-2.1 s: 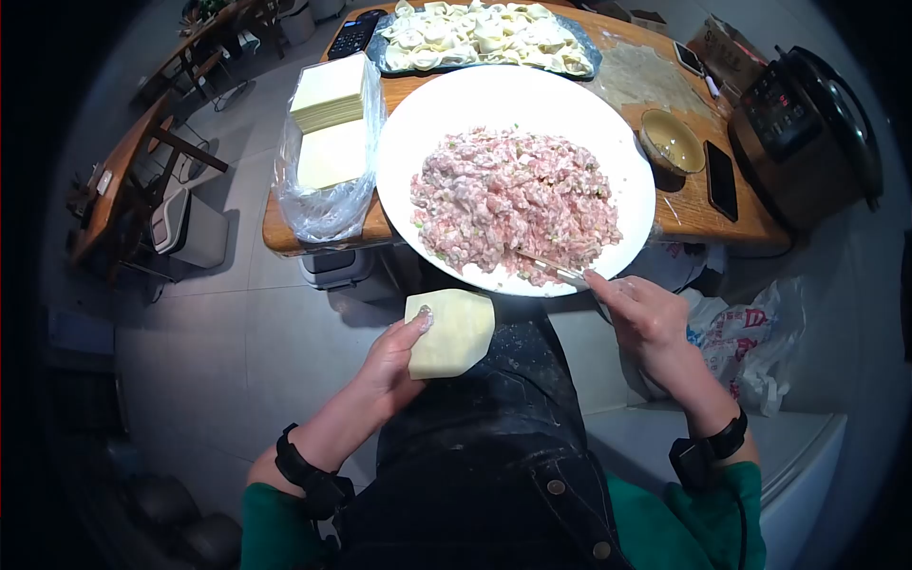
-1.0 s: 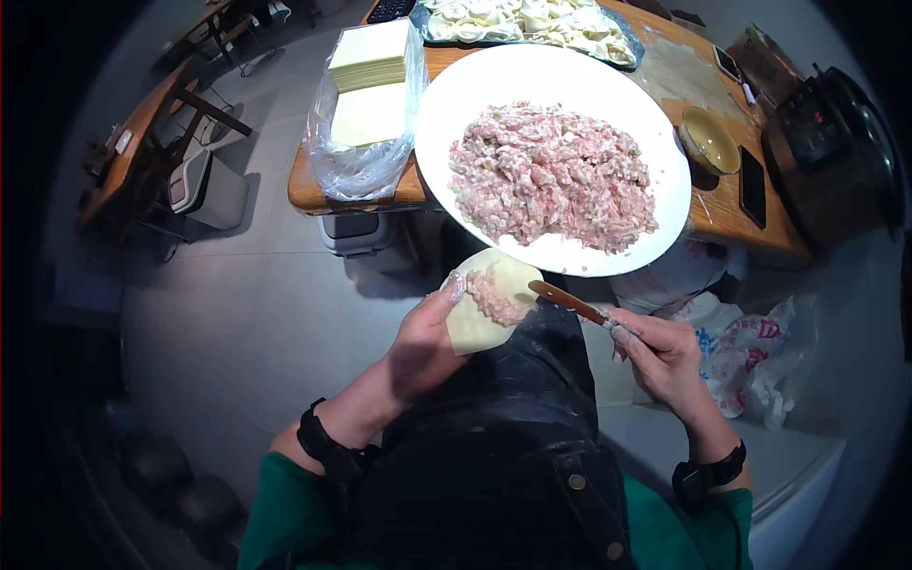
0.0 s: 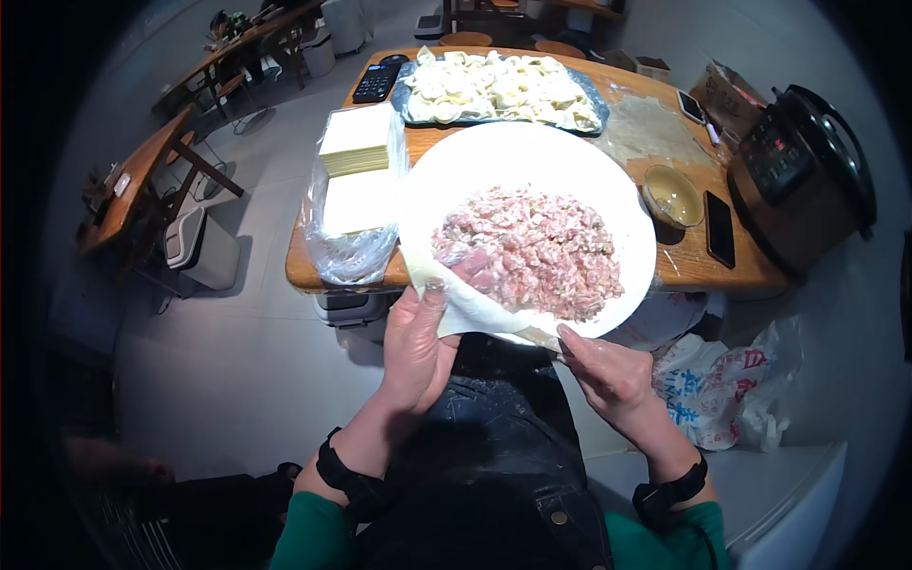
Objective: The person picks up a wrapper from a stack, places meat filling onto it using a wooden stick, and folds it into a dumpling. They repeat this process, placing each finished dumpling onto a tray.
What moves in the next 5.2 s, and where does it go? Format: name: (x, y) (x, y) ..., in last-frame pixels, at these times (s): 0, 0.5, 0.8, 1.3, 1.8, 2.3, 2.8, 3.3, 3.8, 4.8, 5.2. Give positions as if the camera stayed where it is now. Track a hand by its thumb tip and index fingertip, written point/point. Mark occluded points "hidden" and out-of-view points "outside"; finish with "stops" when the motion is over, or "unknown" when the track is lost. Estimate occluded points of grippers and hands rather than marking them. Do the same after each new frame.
wooden filling stick: (543, 339) (677, 195) (527, 276) (575, 255) (467, 320) (517, 98) (588, 297) (590, 323) (578, 321) (529, 346) (538, 344)
square dumpling wrapper: (470, 305) (482, 296) (498, 299) (494, 287) (503, 301) hidden hidden hidden hidden hidden hidden
square dumpling wrapper: (361, 201) (361, 201) (361, 201) (361, 201) (361, 201) (361, 201) (338, 172) (388, 324) (496, 368) (473, 341) (470, 311)
left hand: (436, 279)/(454, 250) (462, 270)/(476, 254) (495, 282)/(506, 264) (454, 272)/(468, 244) (481, 307)/(491, 289) (360, 219)/(359, 212) (322, 177)/(326, 175) (357, 319)/(381, 300) (476, 344)/(507, 342) (426, 316)/(476, 296) (443, 307)/(470, 265)
right hand: (579, 355)/(565, 332) (703, 215)/(700, 217) (584, 291)/(576, 295) (523, 309)/(530, 289) (524, 301)/(511, 284) (538, 144)/(526, 127) (618, 332)/(610, 301) (643, 358)/(623, 332) (630, 354)/(607, 326) (563, 375)/(536, 337) (548, 364)/(518, 342)

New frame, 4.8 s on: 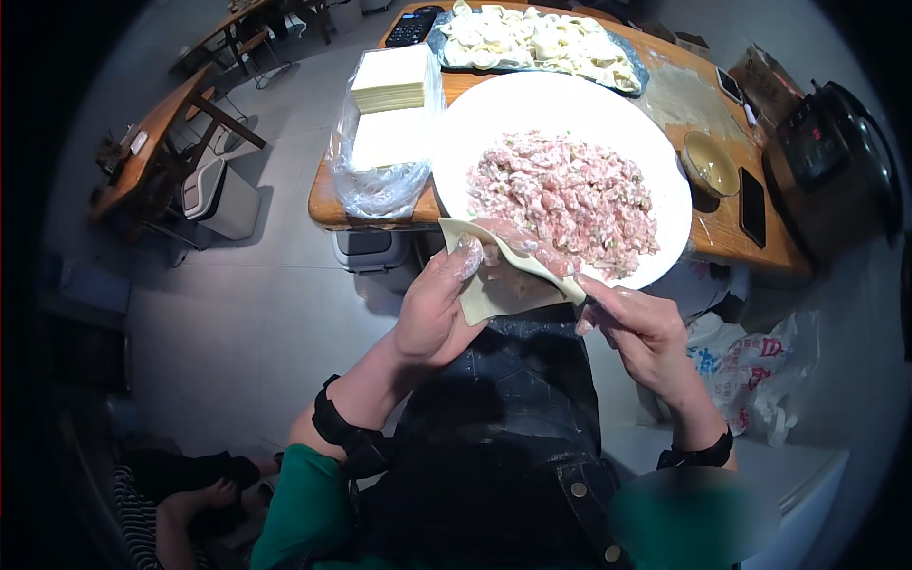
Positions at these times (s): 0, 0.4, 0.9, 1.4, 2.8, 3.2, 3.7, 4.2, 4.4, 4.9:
wooden filling stick: (567, 286) (575, 287) (717, 166) (558, 213) (531, 32) (529, 38) (620, 190) (644, 243) (631, 263) (640, 273)
square dumpling wrapper: (509, 276) (505, 242) (499, 220) (522, 236) hidden hidden hidden hidden hidden hidden
square dumpling wrapper: (390, 140) (390, 140) (390, 140) (390, 140) (390, 140) (390, 140) (392, 133) (353, 111) (389, 182) (486, 326)
left hand: (463, 240)/(517, 226) (483, 232)/(512, 194) (478, 197)/(489, 179) (517, 216)/(528, 200) (416, 186)/(426, 149) (391, 157)/(398, 135) (400, 148)/(395, 145) (295, 117)/(323, 96) (341, 171)/(369, 157) (466, 303)/(486, 307)
right hand: (599, 323)/(578, 276) (583, 310)/(557, 281) (749, 191)/(744, 183) (609, 244)/(599, 243) (566, 49)/(569, 53) (549, 56)/(556, 60) (658, 228)/(638, 221) (667, 293)/(657, 272) (669, 303)/(659, 273) (687, 319)/(674, 288)

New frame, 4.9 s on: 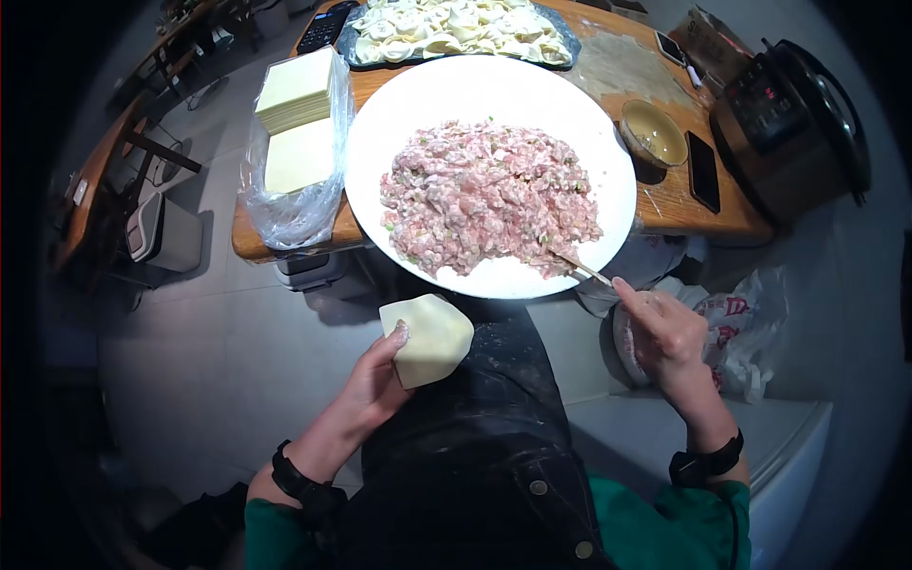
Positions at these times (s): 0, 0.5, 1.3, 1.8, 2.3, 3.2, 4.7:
wooden filling stick: (581, 268) (565, 284) (572, 261) (501, 288) (539, 288) (489, 217) (475, 95)
square dumpling wrapper: (428, 339) (482, 328) (484, 334) (468, 283) (450, 262) (453, 252) hidden
left hand: (399, 324)/(424, 320) (456, 305)/(493, 293) (443, 313)/(485, 299) (409, 267)/(461, 239) (404, 251)/(439, 201) (444, 231)/(459, 219) (292, 188)/(290, 178)
right hand: (639, 310)/(621, 282) (610, 320)/(586, 285) (619, 306)/(609, 276) (553, 321)/(529, 272) (542, 312)/(506, 286) (554, 239)/(546, 244) (518, 141)/(504, 116)

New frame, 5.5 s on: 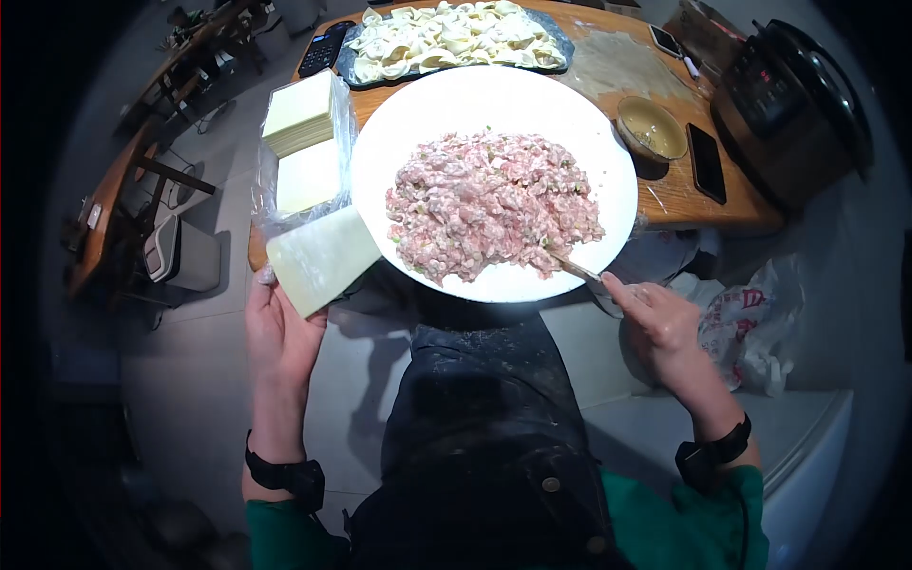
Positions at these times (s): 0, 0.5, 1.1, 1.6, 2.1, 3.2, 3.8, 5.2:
wooden filling stick: (576, 268) (566, 271) (523, 337) (480, 281) (511, 205) (531, 239) (582, 148) (548, 7)
square dumpling wrapper: (322, 258) (436, 343) (449, 338) (453, 286) (413, 247) (411, 231) (441, 252) hidden
left hand: (266, 263)/(292, 236) (408, 327)/(430, 319) (412, 324)/(453, 308) (393, 280)/(444, 254) (366, 243)/(407, 208) (373, 210)/(387, 175) (428, 232)/(441, 211) (398, 240)/(401, 187)
right hand: (635, 306)/(610, 279) (618, 304)/(592, 276) (588, 365)/(561, 344) (564, 315)/(524, 289) (573, 243)/(556, 215) (586, 249)/(568, 229) (625, 177)/(617, 180) (544, 42)/(546, 48)

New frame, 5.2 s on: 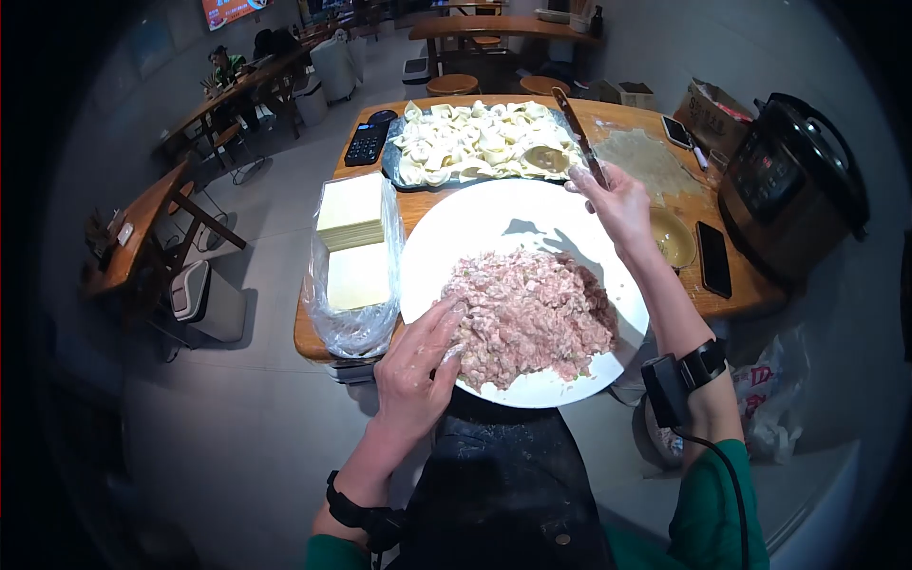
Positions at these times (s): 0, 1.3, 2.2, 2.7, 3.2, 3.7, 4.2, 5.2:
wooden filling stick: (579, 135) (600, 381) (589, 373) (536, 426) (581, 391) (536, 437) (556, 407) (588, 286)
square dumpling wrapper: (358, 276) (311, 258) (476, 436) (508, 438) (505, 436) (478, 436) (463, 393) (473, 375)
left hand: (448, 354)/(456, 313) (275, 268)/(289, 256) (452, 421)/(476, 416) (483, 416)/(518, 405) (480, 417)/(511, 403) (447, 420)/(484, 406) (405, 389)/(453, 343) (463, 361)/(476, 344)
right hand: (574, 173)/(576, 175) (638, 409)/(627, 389) (637, 397)/(616, 380) (592, 456)/(564, 440) (627, 421)/(608, 400) (588, 452)/(572, 426) (558, 417)/(527, 405) (627, 312)/(621, 308)

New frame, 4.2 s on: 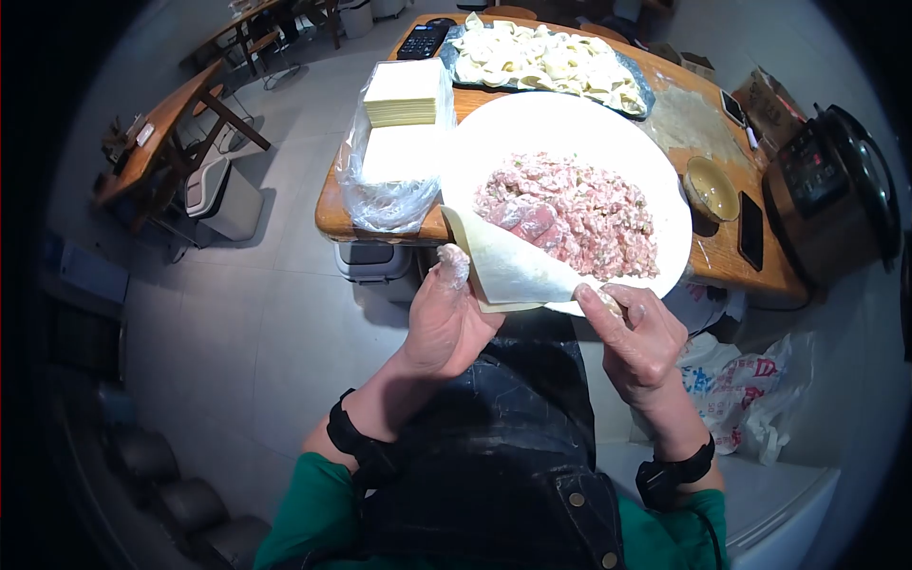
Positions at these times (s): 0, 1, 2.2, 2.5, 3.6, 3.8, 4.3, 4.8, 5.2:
wooden filling stick: (607, 302) (644, 200) (483, 272) (563, 5) (660, 288) (631, 292) (631, 299) (648, 296) (567, 329)
square dumpling wrapper: (510, 266) (514, 261) (526, 256) hidden hidden hidden hidden hidden hidden
square dumpling wrapper: (400, 152) (400, 152) (400, 152) (400, 152) (376, 181) (400, 243) (440, 324) (517, 343) (535, 342)
left hand: (450, 242)/(506, 214) (508, 241)/(522, 230) (515, 270)/(522, 238) (426, 195)/(431, 152) (336, 177)/(364, 161) (344, 226)/(391, 215) (417, 305)/(445, 290) (501, 317)/(523, 321) (518, 308)/(555, 309)
right hand: (603, 319)/(580, 289) (679, 234)/(672, 231) (542, 261)/(544, 246) (546, 46)/(551, 54) (694, 332)/(688, 305) (675, 334)/(662, 307) (672, 336)/(657, 310) (688, 335)/(679, 312) (618, 381)/(596, 347)

